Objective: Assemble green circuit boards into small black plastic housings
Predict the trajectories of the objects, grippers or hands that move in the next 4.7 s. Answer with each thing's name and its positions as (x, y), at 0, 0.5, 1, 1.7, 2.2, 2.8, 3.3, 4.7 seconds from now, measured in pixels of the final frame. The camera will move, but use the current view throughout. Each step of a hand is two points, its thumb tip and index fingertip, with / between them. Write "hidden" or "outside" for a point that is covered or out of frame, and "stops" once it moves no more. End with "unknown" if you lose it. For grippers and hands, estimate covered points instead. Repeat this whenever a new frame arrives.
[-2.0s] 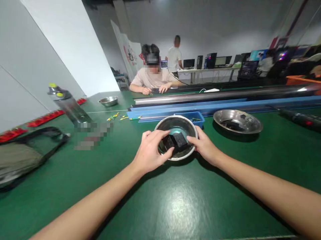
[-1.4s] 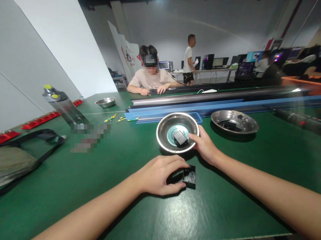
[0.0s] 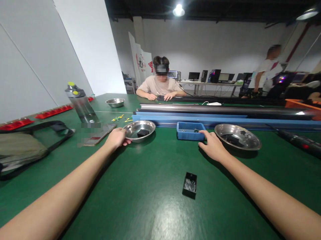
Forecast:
round steel bowl: (148, 133) (139, 130) stops
blue plastic tray: (191, 131) (183, 133) (178, 142) (181, 144) (180, 141) (182, 138) (183, 137) (198, 127)
green circuit board: hidden (174, 135) (168, 148) (172, 147) (170, 140) (178, 151) (182, 161) (183, 168)
right hand: (200, 143)/(198, 133) (194, 144)/(193, 144) (188, 155)/(191, 134) (189, 148)/(190, 132) (191, 146)/(190, 130) (192, 143)/(192, 131) (194, 137)/(195, 131) (213, 135)/(211, 131)

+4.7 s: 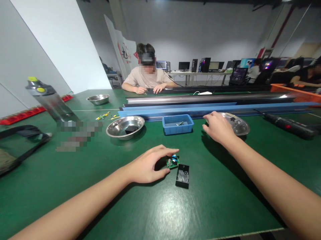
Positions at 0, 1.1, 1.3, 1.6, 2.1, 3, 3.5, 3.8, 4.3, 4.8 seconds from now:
round steel bowl: (232, 125) (168, 134) (166, 134) (168, 139) (170, 140) (171, 140) (169, 138) (166, 132) (161, 127) (155, 123)
flat black cover plate: hidden hidden hidden hidden hidden (176, 137) (180, 130) (188, 121) (190, 122) (184, 160)
left hand: (167, 170)/(180, 152) (156, 138)/(158, 137) (155, 140)/(157, 134) (156, 142)/(158, 134) (158, 142)/(160, 136) (159, 142)/(161, 135) (157, 140)/(158, 133) (153, 135)/(156, 131) (148, 132)/(150, 130) (143, 129)/(146, 128)
right hand: (204, 125)/(202, 121) (180, 149)/(178, 152) (180, 156)/(176, 151) (185, 139)/(178, 133) (179, 146)/(175, 143) (177, 145)/(174, 145) (187, 132)/(178, 129) (189, 127)/(189, 120) (194, 120)/(192, 126) (182, 152)/(191, 158)

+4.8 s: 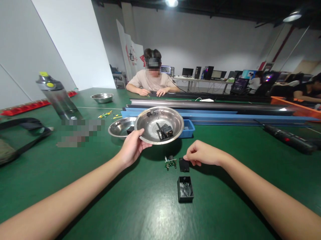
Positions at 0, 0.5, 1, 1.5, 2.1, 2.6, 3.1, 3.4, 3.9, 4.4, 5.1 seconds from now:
black plastic SPD housing: (185, 189) (185, 189) (185, 189) (185, 189) (186, 190) (177, 167) (173, 157) (170, 154) (171, 154) (169, 153) (173, 146)
green circuit board: (171, 163) (171, 163) (171, 161) (170, 162) (165, 158) (168, 155) hidden hidden hidden hidden (170, 155)
round steel bowl: (159, 125) (172, 131) (221, 127) (231, 130) stops
left hand: (145, 130)/(148, 130) (155, 133)/(158, 132) (168, 164)/(171, 157) (167, 162)/(170, 158) (162, 157)/(163, 156) (166, 156)/(163, 157) (173, 166)/(174, 152) (170, 161)/(169, 147) (170, 160)/(171, 146) (168, 158)/(175, 139) (168, 156)/(170, 144)
right hand: (182, 157)/(191, 163) (183, 144)/(182, 145) (211, 131)/(206, 129) (216, 130)/(212, 127) (178, 186)/(176, 172) (177, 159)/(179, 165) (177, 152)/(180, 157) (175, 164)/(173, 149) (177, 161)/(174, 149) (175, 159)/(172, 147) (177, 151)/(173, 138)

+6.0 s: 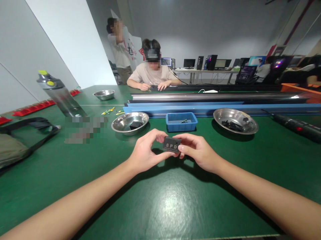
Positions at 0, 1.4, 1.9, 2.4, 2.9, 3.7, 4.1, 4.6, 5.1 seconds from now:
black plastic SPD housing: (172, 145) (163, 139) (163, 139) (167, 147) stops
green circuit board: hidden (172, 149) (177, 144) (185, 131) (174, 142) (181, 135) (183, 134) stops
left hand: (174, 152)/(166, 141) (167, 145)/(164, 137) (167, 146)/(164, 137) (172, 153)/(170, 141) (173, 147)/(174, 143) (171, 160)/(172, 140) (168, 155)/(168, 146) stops
right hand: (177, 149)/(172, 141) (178, 151)/(173, 142) (181, 144)/(179, 143) (185, 133)/(184, 132) (177, 145)/(173, 141) (181, 143)/(183, 131) (183, 141)/(186, 130) stops

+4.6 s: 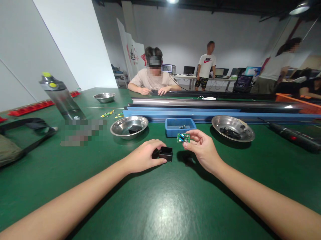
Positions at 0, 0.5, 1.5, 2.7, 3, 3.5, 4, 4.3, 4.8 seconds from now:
black plastic SPD housing: (166, 154) (166, 154) (166, 154) (165, 154) (165, 154) (165, 154) (165, 149) (165, 146) (164, 144)
left hand: (167, 161)/(167, 151) (166, 161)/(167, 152) (166, 161)/(167, 152) (166, 161)/(167, 152) (166, 161)/(167, 152) (166, 161)/(167, 152) (164, 154)/(165, 147) (164, 152)/(165, 144) (164, 150)/(164, 143)
right hand: (182, 145)/(186, 135) (182, 145)/(186, 135) (182, 144)/(185, 139) (188, 136)/(183, 135) (182, 145)/(182, 135) (182, 150)/(181, 141) (184, 148)/(180, 137) (184, 145)/(181, 135) (189, 138)/(186, 137)

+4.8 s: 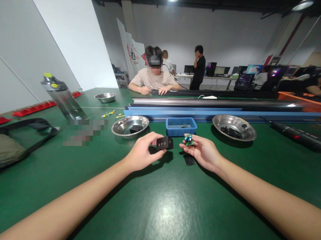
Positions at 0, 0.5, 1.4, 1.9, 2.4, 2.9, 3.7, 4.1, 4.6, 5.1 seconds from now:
black plastic SPD housing: (165, 143) (164, 143) (165, 145) (167, 149) (167, 152) (168, 153) (169, 154) (169, 154) (171, 155) (172, 157)
green circuit board: (188, 140) (188, 141) (179, 142) (174, 151) (171, 153) (172, 154) (173, 154) (175, 154) hidden hidden
left hand: (165, 149)/(165, 143) (164, 149)/(165, 141) (169, 154)/(166, 144) (171, 157)/(170, 145) (173, 159)/(173, 147) (173, 160)/(174, 149) (173, 160)/(174, 149) (173, 160)/(174, 149) (174, 160)/(176, 150) (174, 162)/(176, 151)
right hand: (190, 137)/(187, 136) (190, 138)/(188, 137) (183, 147)/(182, 141) (179, 157)/(177, 153) (176, 158)/(171, 158) (178, 155)/(172, 159) (178, 155)/(175, 160) (177, 154)/(176, 159) (173, 158)/(170, 158) (173, 158)/(172, 159)

